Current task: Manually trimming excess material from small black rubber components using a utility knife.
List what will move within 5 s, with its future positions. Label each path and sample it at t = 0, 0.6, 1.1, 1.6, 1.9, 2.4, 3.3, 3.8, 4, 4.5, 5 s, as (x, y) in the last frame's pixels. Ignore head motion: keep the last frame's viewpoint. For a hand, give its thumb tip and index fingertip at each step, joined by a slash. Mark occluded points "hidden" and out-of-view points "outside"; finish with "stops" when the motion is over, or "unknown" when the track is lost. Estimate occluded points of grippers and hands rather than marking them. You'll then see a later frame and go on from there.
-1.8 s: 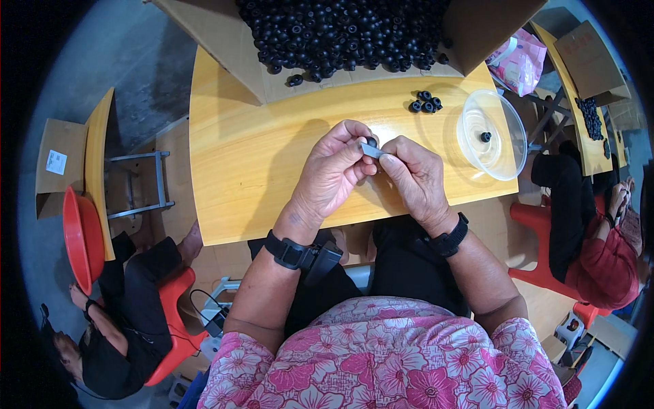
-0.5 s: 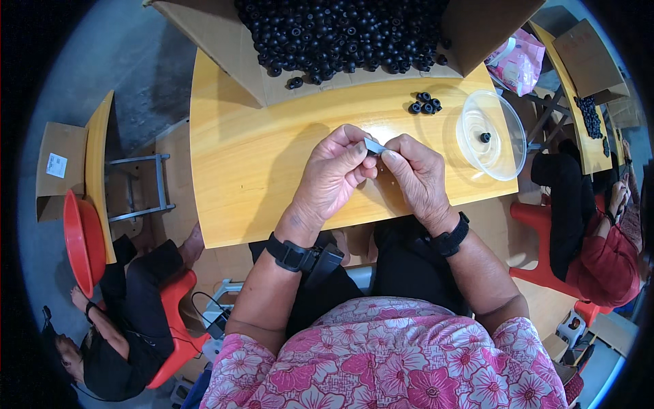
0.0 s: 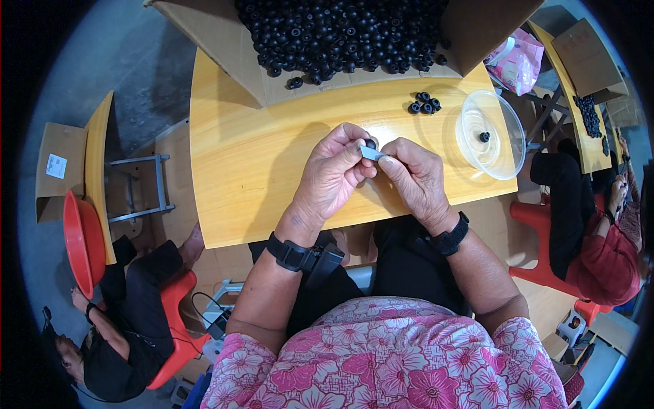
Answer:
yellow utility knife: (375, 154) (376, 152) (376, 151) (405, 141) (405, 140) (404, 143) (396, 130) (385, 140) (381, 139) stops
right hand: (381, 160)/(382, 162) (381, 158)/(383, 160) (382, 157)/(382, 160) (380, 153)/(390, 154) (381, 152)/(390, 154) (381, 154)/(389, 156) (400, 140)/(389, 151) (389, 142)/(390, 162) (384, 141)/(384, 159) (377, 148)/(380, 160) (371, 156)/(383, 159)

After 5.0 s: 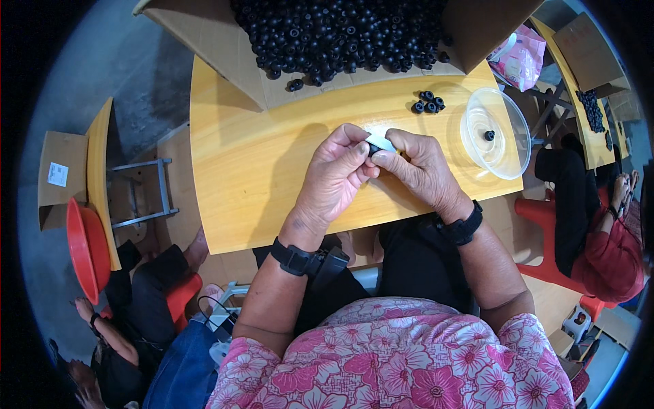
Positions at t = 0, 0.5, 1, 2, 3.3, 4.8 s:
yellow utility knife: (384, 144) (384, 145) (384, 145) (383, 146) (381, 150) (400, 132)
right hand: (375, 158)/(388, 160) (376, 158)/(386, 161) (375, 159)/(385, 163) (375, 159)/(384, 163) (374, 162)/(382, 165) (384, 145)/(385, 146)

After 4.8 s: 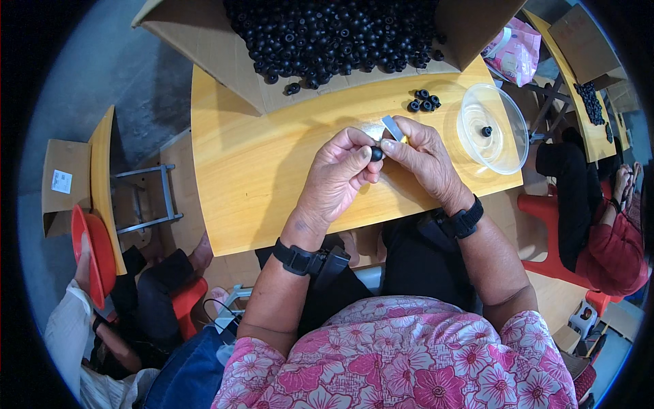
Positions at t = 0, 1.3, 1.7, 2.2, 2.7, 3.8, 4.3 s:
yellow utility knife: (395, 131) (392, 131) (393, 132) (395, 134) (393, 131) (374, 118) (390, 115)
small black rubber component: (376, 153) (375, 153) (373, 153) (372, 151) (374, 153) (462, 165) (497, 141)
left hand: (365, 150)/(369, 145) (365, 148)/(367, 144) (365, 148)/(367, 144) (362, 144)/(366, 142) (363, 147)/(367, 144) (461, 168)/(468, 159) (439, 126)/(448, 118)
right hand: (379, 145)/(381, 146) (379, 145)/(379, 147) (375, 152)/(384, 150) (374, 159)/(386, 154) (381, 144)/(381, 148) (375, 138)/(379, 141) (385, 130)/(380, 137)

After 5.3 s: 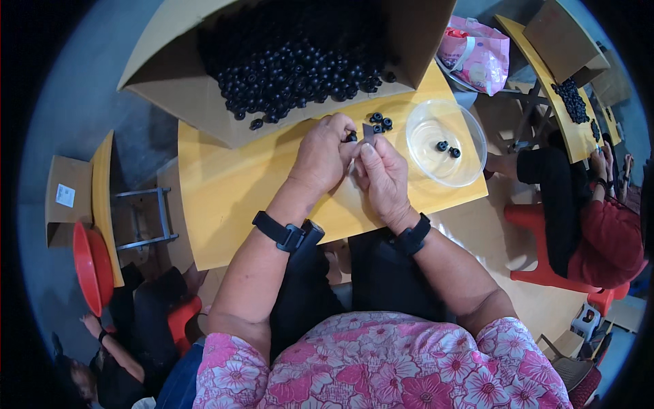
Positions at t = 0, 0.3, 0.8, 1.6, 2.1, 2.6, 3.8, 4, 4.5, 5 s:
yellow utility knife: (369, 137) (359, 147) (336, 168) (342, 165) (345, 166) (337, 159) (318, 184) stops
small black rubber component: (350, 136) (323, 162) (307, 176) (317, 180) (322, 182) (319, 183) (315, 176) stops
left hand: (350, 144)/(349, 128) (319, 166)/(321, 157) (302, 183)/(306, 168) (313, 190)/(312, 171) (310, 188)/(316, 173) (306, 185)/(309, 176) (299, 184)/(306, 171) stops
right hand: (363, 148)/(357, 160) (363, 152)/(347, 163) (339, 171)/(337, 177) (319, 185)/(331, 181) (319, 189)/(332, 184) (327, 172)/(331, 183) (323, 184)/(330, 185) stops

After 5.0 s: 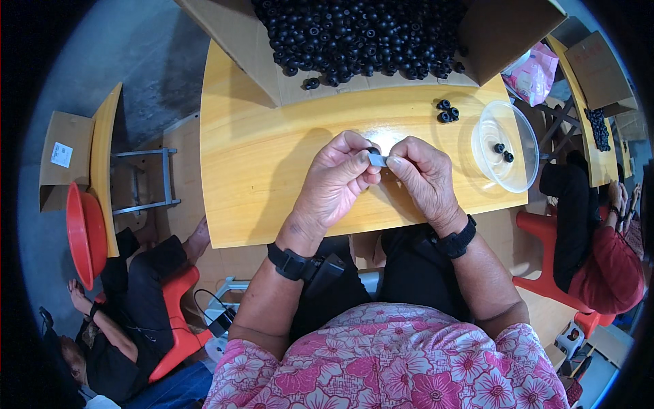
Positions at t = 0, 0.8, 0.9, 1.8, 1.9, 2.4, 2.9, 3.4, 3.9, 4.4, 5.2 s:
yellow utility knife: (381, 161) (407, 150) (408, 150) (377, 128) (376, 129) (356, 123) (334, 146) (339, 147) (334, 149) (364, 161) (374, 173)
small black rubber component: (373, 151) (378, 156) (379, 156) (450, 180) (466, 173) (503, 170) stops
small black rubber component: (443, 118) (443, 118) (443, 118) (443, 118) (443, 118) (443, 118) hidden hidden hidden hidden (379, 129)
small black rubber component: (454, 113) (454, 113) (454, 113) (454, 113) (454, 113) (454, 113) (454, 113) (454, 113) (446, 126) (402, 121) (385, 131)
small black rubber component: (443, 105) (443, 105) (443, 105) (443, 105) (443, 105) hidden hidden hidden hidden hidden (377, 112)
left hand: (363, 154)/(366, 145) (370, 156)/(373, 148) (370, 156)/(374, 148) (450, 185)/(457, 177) (467, 178)/(475, 169) (450, 122)/(464, 106) (437, 130)/(451, 116) (426, 131)/(438, 119) (429, 138)/(448, 122) (393, 125)/(405, 117) (371, 123)/(389, 113)
right hand: (389, 161)/(393, 165) (381, 165)/(397, 164) (380, 165)/(398, 165) (378, 155)/(382, 149) (374, 153)/(382, 146) (373, 157)/(381, 137) (364, 168)/(368, 142) (368, 167)/(369, 150) (373, 168)/(374, 163) (372, 167)/(373, 159) (376, 178)/(383, 174)

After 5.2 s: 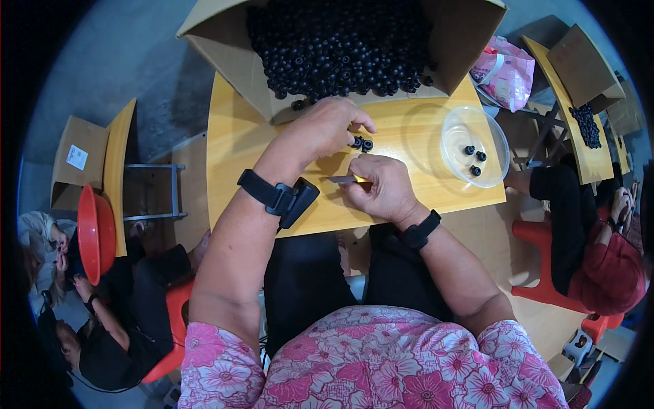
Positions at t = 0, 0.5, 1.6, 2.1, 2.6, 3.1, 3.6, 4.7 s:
yellow utility knife: (350, 179) (375, 160) (396, 150) (390, 154) (388, 160) (391, 155) (390, 149) (350, 159)
small black rubber component: (357, 142) (358, 141) (353, 152) (358, 154) (356, 163) (357, 166) (346, 150) (344, 150)
left hand: (349, 137)/(364, 127) (364, 153)/(368, 140) (347, 160)/(356, 145) (350, 158)/(358, 149) (351, 163)/(356, 157) (353, 165)/(358, 161) (338, 149)/(348, 144) (334, 152)/(348, 144)
right hand: (352, 184)/(358, 180) (360, 165)/(360, 168) (365, 159)/(366, 142) (361, 162)/(357, 147) (358, 168)/(357, 153) (360, 170)/(360, 161) (391, 144)/(368, 150) (356, 161)/(360, 164)

